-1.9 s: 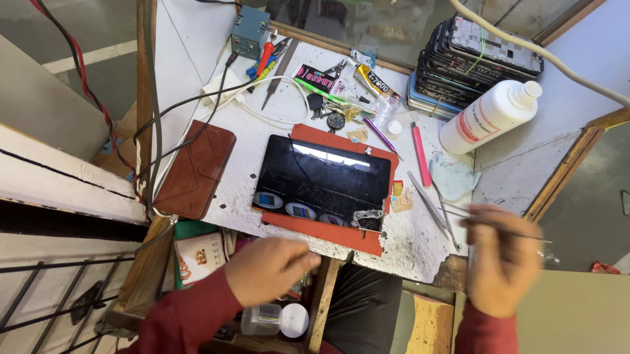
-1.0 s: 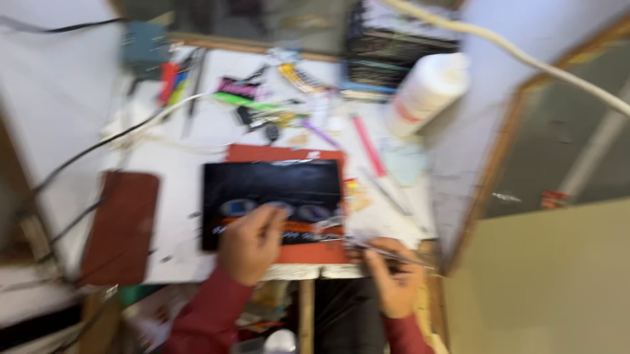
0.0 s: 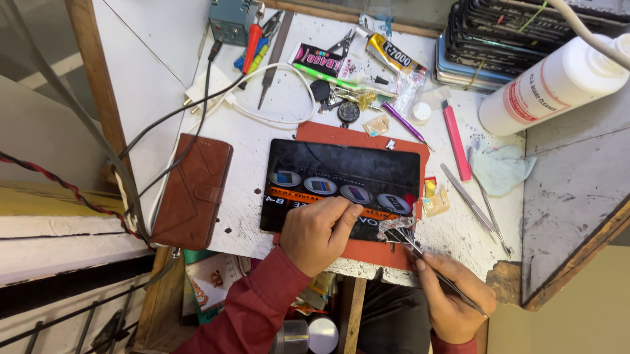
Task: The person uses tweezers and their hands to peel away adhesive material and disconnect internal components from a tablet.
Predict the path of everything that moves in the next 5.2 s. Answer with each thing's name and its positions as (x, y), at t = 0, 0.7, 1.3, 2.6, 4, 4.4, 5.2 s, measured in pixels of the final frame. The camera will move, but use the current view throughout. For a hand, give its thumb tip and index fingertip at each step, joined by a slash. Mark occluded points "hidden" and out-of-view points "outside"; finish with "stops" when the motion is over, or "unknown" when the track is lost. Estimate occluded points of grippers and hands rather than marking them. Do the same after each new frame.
metal tweezers: (443, 278) (435, 273) (438, 272) (439, 272) (447, 271) (435, 256) (435, 262)
left hand: (359, 206)/(348, 215) (361, 212)/(347, 222) (360, 211)/(342, 228) (364, 210)/(349, 220) (355, 203)/(335, 225) (346, 193)/(343, 220) (351, 195)/(344, 216)

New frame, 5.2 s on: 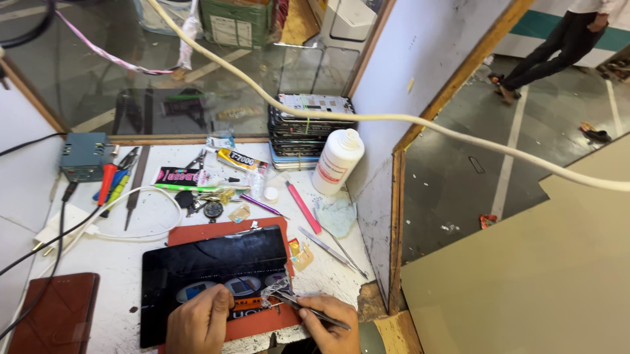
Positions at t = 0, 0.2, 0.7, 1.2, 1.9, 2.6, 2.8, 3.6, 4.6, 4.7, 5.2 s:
right hand: (305, 312)/(302, 299) (306, 308)/(303, 296) (309, 316)/(306, 304) (307, 313)/(305, 300) (308, 314)/(306, 303) (302, 315)/(298, 305) (307, 318)/(303, 306) (307, 319)/(302, 307) (310, 320)/(307, 310) stops

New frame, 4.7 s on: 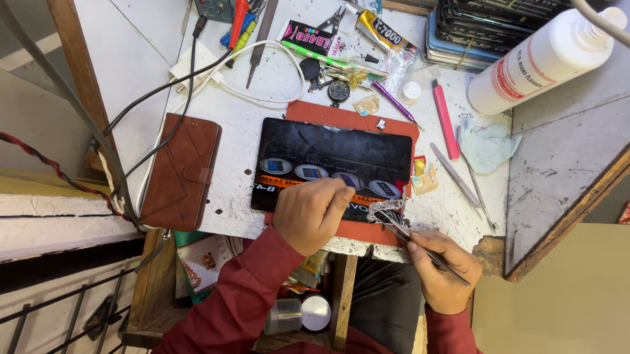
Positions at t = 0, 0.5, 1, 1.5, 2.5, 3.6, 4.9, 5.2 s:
metal tweezers: (425, 250) (420, 252) (417, 257) (417, 257) (416, 257) (415, 253) (411, 255) (409, 254)

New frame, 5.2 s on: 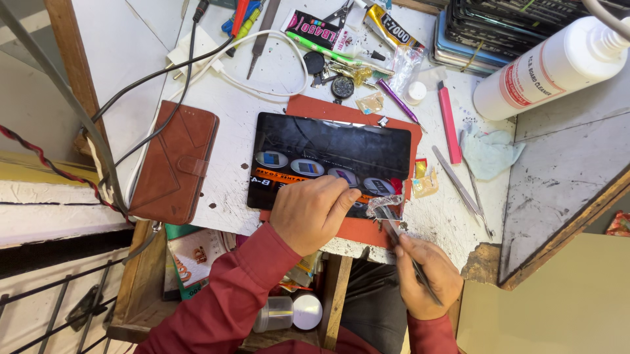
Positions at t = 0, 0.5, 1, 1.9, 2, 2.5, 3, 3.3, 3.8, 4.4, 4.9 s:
left hand: (357, 192)/(341, 201) (348, 183)/(341, 183) (347, 188)/(348, 179) (352, 194)/(354, 187) stops
right hand: (402, 246)/(406, 236) (411, 251)/(413, 243) (406, 250)/(410, 241) (402, 243)/(408, 236) (404, 244)/(409, 239) (411, 252)/(415, 247) (396, 249)/(400, 240) (390, 247)/(396, 237) (404, 243)/(407, 236) (398, 247)/(403, 236) (397, 244)/(401, 235)

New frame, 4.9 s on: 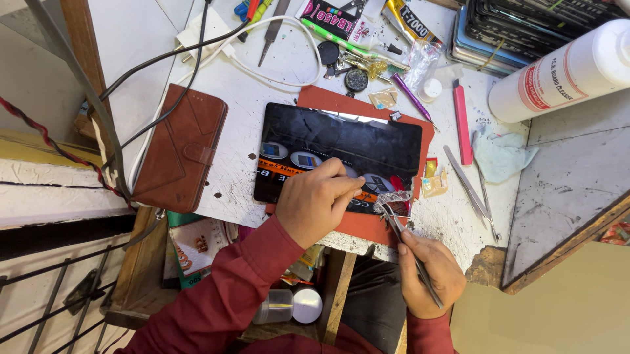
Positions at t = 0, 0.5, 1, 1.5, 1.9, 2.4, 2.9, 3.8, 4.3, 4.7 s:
metal tweezers: (412, 255) (411, 257) (412, 257) (410, 256) (408, 255) (406, 255) (407, 256) (440, 267) (442, 260) (440, 256)
phone in brown leather flip case: (179, 148) (179, 148) (179, 148) (179, 148) (179, 148) (179, 148) (179, 148) (179, 148) (179, 148) (194, 144)
left hand: (359, 192)/(363, 183) (359, 191)/(363, 183) (359, 192)/(363, 183) (359, 192)/(363, 183) (359, 191)/(363, 183) (359, 192)/(363, 184) (358, 192)/(360, 185) (353, 213)/(358, 211) (340, 223)/(320, 224) (222, 160)/(203, 138)
right hand: (402, 243)/(408, 234) (397, 245)/(405, 233) (403, 244)/(406, 234) (392, 248)/(403, 231) (390, 244)/(397, 229) (392, 243)/(397, 229) (397, 243)/(399, 232) (434, 247)/(432, 234) (437, 244)/(437, 230) (435, 243)/(437, 231)

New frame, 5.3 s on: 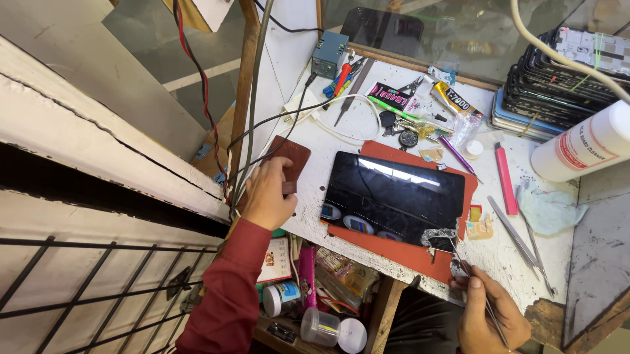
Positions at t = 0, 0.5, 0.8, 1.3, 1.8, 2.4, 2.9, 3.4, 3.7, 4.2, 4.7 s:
metal tweezers: (479, 292) (473, 292) (476, 293) (476, 293) (476, 288) (480, 301) (481, 291) (487, 300) (489, 298) (470, 293) (458, 283)
left hand: (291, 194)/(289, 166) (294, 187)/(290, 179) (295, 179)/(283, 166) (286, 202)/(280, 178) (267, 192)/(264, 173) (308, 192)/(290, 169) (364, 193)/(364, 166) (382, 197)/(388, 166) (385, 193)/(387, 159) (403, 210)/(409, 193) (400, 215)/(410, 212)
right hand: (475, 280)/(474, 269) (474, 285)/(474, 274) (476, 286)/(475, 275) (475, 287)/(474, 275) (476, 284)/(475, 273) (475, 284)/(476, 273) (475, 277)/(475, 267) (479, 285)/(479, 273) (478, 284)/(478, 273) (459, 281)/(464, 271) (442, 275)/(448, 262)

